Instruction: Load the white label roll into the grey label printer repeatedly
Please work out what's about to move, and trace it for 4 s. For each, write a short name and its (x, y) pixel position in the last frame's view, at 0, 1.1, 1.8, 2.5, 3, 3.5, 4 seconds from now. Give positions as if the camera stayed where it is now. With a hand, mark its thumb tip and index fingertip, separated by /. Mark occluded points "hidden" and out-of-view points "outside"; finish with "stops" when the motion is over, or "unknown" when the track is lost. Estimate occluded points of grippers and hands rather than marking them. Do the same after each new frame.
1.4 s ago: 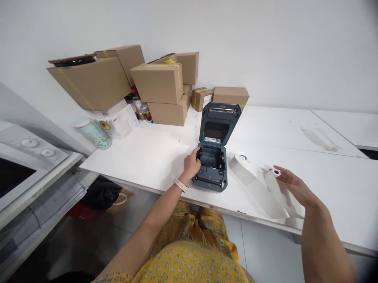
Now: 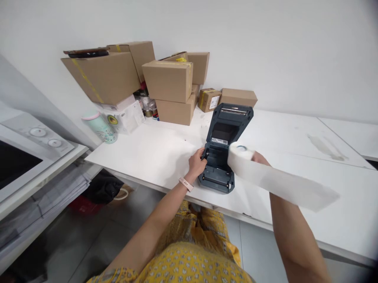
large white label roll: (241, 156) (216, 161) (217, 161) (217, 162) (217, 163) (217, 163) (214, 196)
left hand: (203, 161)/(205, 149) (202, 161)/(204, 147) (203, 160)/(204, 149) (204, 160)/(204, 149) (211, 176)/(203, 161) (212, 184)/(203, 163) (213, 186)/(197, 163)
right hand: (231, 159)/(232, 149) (210, 183)/(206, 172) (208, 185)/(205, 173) (207, 185)/(205, 175) (218, 185)/(213, 179) (258, 103)/(244, 105) (234, 182)/(229, 168)

